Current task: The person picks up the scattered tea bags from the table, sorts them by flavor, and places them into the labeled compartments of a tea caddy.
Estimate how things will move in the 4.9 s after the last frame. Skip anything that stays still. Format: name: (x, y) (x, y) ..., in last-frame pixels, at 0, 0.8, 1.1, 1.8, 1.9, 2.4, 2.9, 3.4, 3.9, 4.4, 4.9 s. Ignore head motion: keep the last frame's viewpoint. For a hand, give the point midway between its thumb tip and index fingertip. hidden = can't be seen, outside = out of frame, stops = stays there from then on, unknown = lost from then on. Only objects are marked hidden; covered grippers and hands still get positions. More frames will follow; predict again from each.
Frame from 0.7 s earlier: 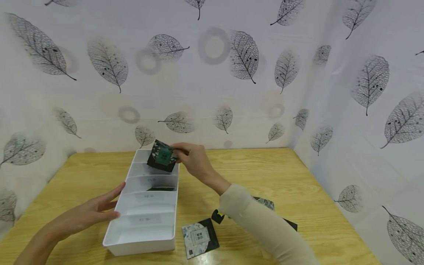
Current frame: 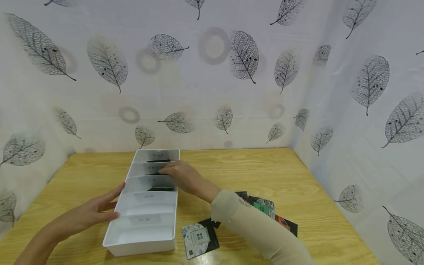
red and black tea bag: (241, 198) (241, 198) (241, 198) (241, 198) (241, 198) (241, 205) (240, 204) (230, 201) stops
right hand: (164, 171) (166, 169) (182, 160) (229, 172) (232, 177) (241, 195) (234, 205) (224, 197) (225, 193) (220, 204) (217, 195)

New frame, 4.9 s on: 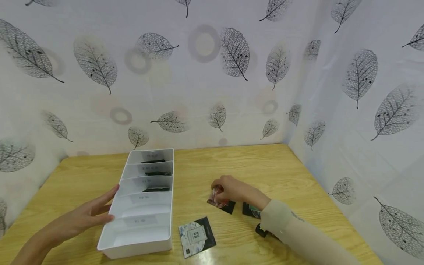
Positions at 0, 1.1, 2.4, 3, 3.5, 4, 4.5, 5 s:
red and black tea bag: (222, 201) (217, 187) (156, 204) (141, 234) (140, 235) (144, 235) stops
right hand: (212, 193) (221, 176) (165, 195) (147, 238) (151, 241) (171, 214) (190, 234) (189, 228)

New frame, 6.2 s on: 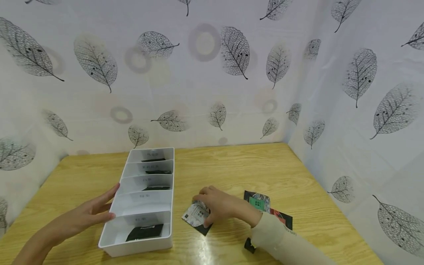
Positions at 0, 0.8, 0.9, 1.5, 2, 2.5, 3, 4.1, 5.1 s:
white and black tea bag: (199, 217) (206, 204) (206, 203) (202, 194) (191, 185) (183, 183) (160, 169) (147, 189) (153, 187)
right hand: (196, 213) (203, 199) (205, 195) (206, 183) (197, 174) (189, 172) (167, 163) (157, 189) (231, 185)

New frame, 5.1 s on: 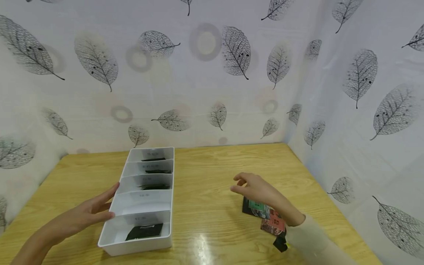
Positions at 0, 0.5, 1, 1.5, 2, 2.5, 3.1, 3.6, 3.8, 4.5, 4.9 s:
light green and black tea bag: (256, 207) (256, 207) (253, 202) (244, 198) (245, 197) (240, 196) (238, 196) (226, 193) (219, 192) (189, 187) (166, 188)
right hand: (231, 184) (255, 198) (252, 204) (244, 199) (246, 192) (242, 194) (241, 190) (232, 186) (226, 183) (197, 177) (173, 176)

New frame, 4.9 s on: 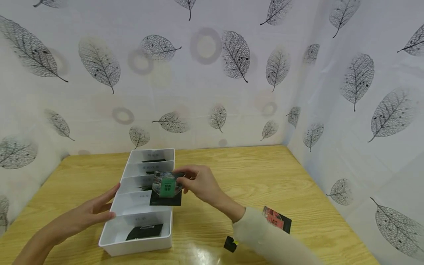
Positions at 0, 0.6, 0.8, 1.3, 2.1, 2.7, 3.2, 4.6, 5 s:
light green and black tea bag: (167, 188) (138, 205) (140, 209) (141, 209) (144, 208) stops
red and black tea bag: (276, 221) (276, 221) (276, 221) (276, 221) (276, 221) (276, 221) (271, 221) (253, 199) (254, 198)
right hand: (174, 176) (149, 201) (150, 206) (154, 209) (201, 198) (253, 208) (269, 221) (251, 197) (254, 192)

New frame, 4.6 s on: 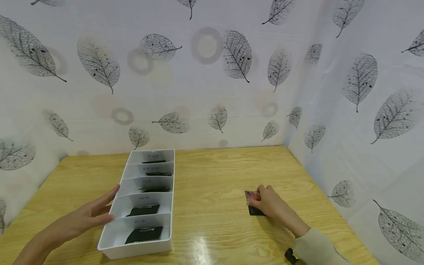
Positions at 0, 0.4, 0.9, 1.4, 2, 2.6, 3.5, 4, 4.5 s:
red and black tea bag: (256, 202) (257, 201) (257, 201) (245, 197) (225, 196) (205, 198) (146, 211) (135, 239) (139, 237)
right hand: (252, 198) (255, 193) (254, 199) (247, 189) (231, 185) (212, 184) (154, 206) (142, 242) (147, 240)

